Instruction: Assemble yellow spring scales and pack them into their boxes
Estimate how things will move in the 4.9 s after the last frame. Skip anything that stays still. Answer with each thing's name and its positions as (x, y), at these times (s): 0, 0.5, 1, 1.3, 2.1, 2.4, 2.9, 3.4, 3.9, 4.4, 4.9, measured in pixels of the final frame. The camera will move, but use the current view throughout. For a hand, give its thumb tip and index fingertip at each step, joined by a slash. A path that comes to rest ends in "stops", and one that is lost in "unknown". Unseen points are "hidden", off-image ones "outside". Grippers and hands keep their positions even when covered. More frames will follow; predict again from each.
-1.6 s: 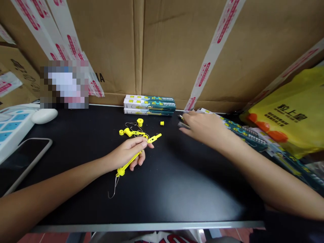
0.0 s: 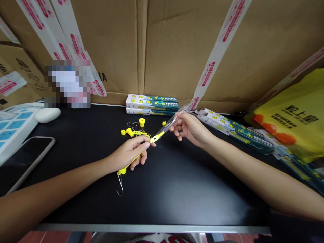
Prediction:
yellow scale rod with spring and hook: (141, 151) (142, 151) (147, 148) (150, 144) (155, 145) (160, 138) (172, 124) (174, 122) (174, 122) (175, 124) (175, 125)
clear plastic tube: (174, 119) (166, 127) (165, 128) (167, 126) (176, 128) (181, 118) (193, 105) (194, 103) (193, 104) (178, 120) (175, 123)
left hand: (151, 143)/(154, 146) (151, 145)/(149, 144) (148, 151)/(149, 141) (153, 147)/(153, 138) (155, 149)/(153, 137) (155, 152)/(154, 140) (156, 151)/(149, 147) (156, 149)/(151, 152) stops
right hand: (174, 114)/(175, 121) (168, 120)/(171, 126) (167, 121)/(169, 126) (168, 120)/(167, 126) (155, 147)/(156, 142) (161, 137)/(162, 133) (171, 123)/(172, 120) (173, 120)/(175, 118) (172, 122)/(175, 120) (160, 140)/(161, 135) (156, 146)/(158, 140)

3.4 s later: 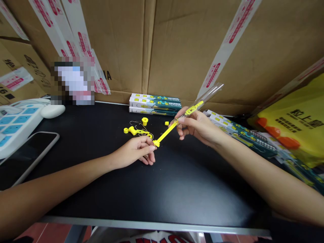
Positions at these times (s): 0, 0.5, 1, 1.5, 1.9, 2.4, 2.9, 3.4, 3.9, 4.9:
yellow scale rod with spring and hook: (178, 122) (178, 122) (178, 124) (178, 125) (180, 125) (182, 130) (183, 134) (174, 128) (165, 139) (154, 139)
clear plastic tube: (199, 103) (199, 104) (183, 119) (179, 123) (179, 126) (180, 130) (181, 135) (173, 129) (166, 138) (157, 135)
left hand: (159, 148)/(153, 150) (159, 148)/(154, 151) (158, 148)/(153, 152) (158, 149)/(153, 151) (159, 148)/(154, 152) (159, 149)/(154, 153) (159, 153)/(153, 157) (157, 152)/(151, 156) (157, 150)/(155, 140) (152, 144)/(158, 132)
right hand: (176, 120)/(178, 118) (175, 121)/(178, 119) (163, 139)/(164, 135) (159, 145)/(161, 139) (159, 147)/(160, 140) (159, 150)/(160, 142) (157, 155)/(161, 145) (157, 148)/(158, 143) (149, 164)/(151, 155) (158, 163)/(152, 146)

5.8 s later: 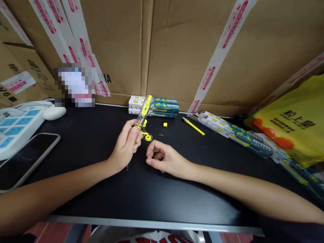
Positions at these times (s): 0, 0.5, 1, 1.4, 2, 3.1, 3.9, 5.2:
yellow scale rod with spring and hook: (139, 128) (139, 135) (141, 128) (148, 135) (146, 132) (147, 134) (149, 136) (153, 133)
clear plastic tube: (140, 124) (139, 132) (142, 126) (148, 135) (145, 133) (147, 135) (149, 137) (152, 133)
left hand: (140, 127)/(144, 125) (137, 126)/(146, 128) (141, 128)/(145, 128) (148, 135)/(149, 137) (143, 136)/(144, 136) (145, 137)/(145, 138) (148, 138)/(148, 137) (146, 132)/(148, 136)
right hand: (147, 163)/(149, 156) (133, 159)/(141, 159) (146, 151)/(152, 152) (162, 139)/(162, 135) (173, 125)/(175, 122) (172, 130)/(174, 125) (175, 127)/(175, 127) (190, 120)/(191, 117)

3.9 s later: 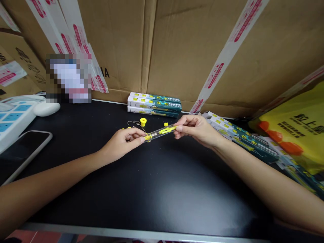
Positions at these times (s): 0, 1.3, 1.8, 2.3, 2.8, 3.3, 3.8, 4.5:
yellow scale rod with spring and hook: (148, 138) (152, 134) (148, 128) (137, 117) (141, 119) (152, 133) (152, 137) (153, 138)
clear plastic tube: (147, 138) (151, 134) (148, 128) (137, 117) (140, 119) (151, 133) (152, 137) (153, 138)
yellow flanged end cap: (143, 122) (143, 122) (143, 122) (143, 122) (164, 123) (189, 124) (187, 130) (186, 133)
left hand: (146, 139)/(147, 137) (144, 133)/(146, 137) (141, 127)/(142, 131) (133, 114)/(135, 124) (134, 118)/(138, 126) (143, 133)/(145, 136) (145, 137)/(146, 137) (145, 139)/(147, 139)
right hand: (176, 129)/(176, 128) (193, 121)/(194, 117) (190, 125)/(191, 124) (157, 132)/(154, 124) (143, 125)/(143, 123) (190, 124)/(190, 121) (188, 132)/(188, 127) (186, 136)/(186, 129)

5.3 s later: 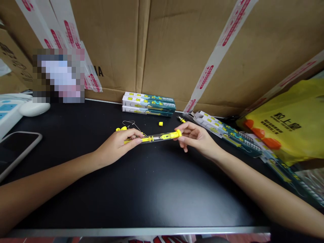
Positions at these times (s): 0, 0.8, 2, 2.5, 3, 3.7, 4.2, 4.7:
yellow scale rod with spring and hook: (149, 139) (148, 142) (141, 127) (141, 129) (145, 137) (147, 140) stops
clear plastic tube: (149, 139) (149, 142) (142, 127) (142, 129) (147, 137) (148, 140) stops
yellow flanged end cap: (177, 134) (174, 140) (169, 118) (168, 120) (174, 134) (175, 138) stops
small yellow nut: (160, 124) (160, 124) hidden hidden (181, 132) (180, 137) stops
left hand: (142, 138)/(143, 138) (144, 144)/(145, 141) (139, 133)/(140, 127) (140, 134)/(140, 128) (143, 143)/(143, 136) (144, 144)/(145, 138) stops
right hand: (178, 138)/(178, 131) (174, 144)/(173, 137) (176, 119)/(173, 118) (164, 126)/(163, 124) (179, 134)/(182, 133) (178, 140)/(181, 136) (178, 137)/(178, 139) (177, 136)/(180, 144)

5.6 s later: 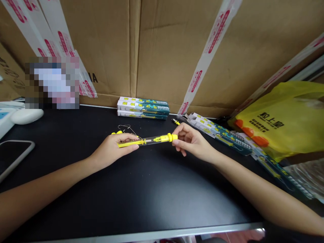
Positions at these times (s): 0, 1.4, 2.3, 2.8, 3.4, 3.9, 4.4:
right hand: (173, 142)/(176, 138) (172, 147)/(169, 137) (172, 146)/(171, 138) (170, 147)/(169, 139) stops

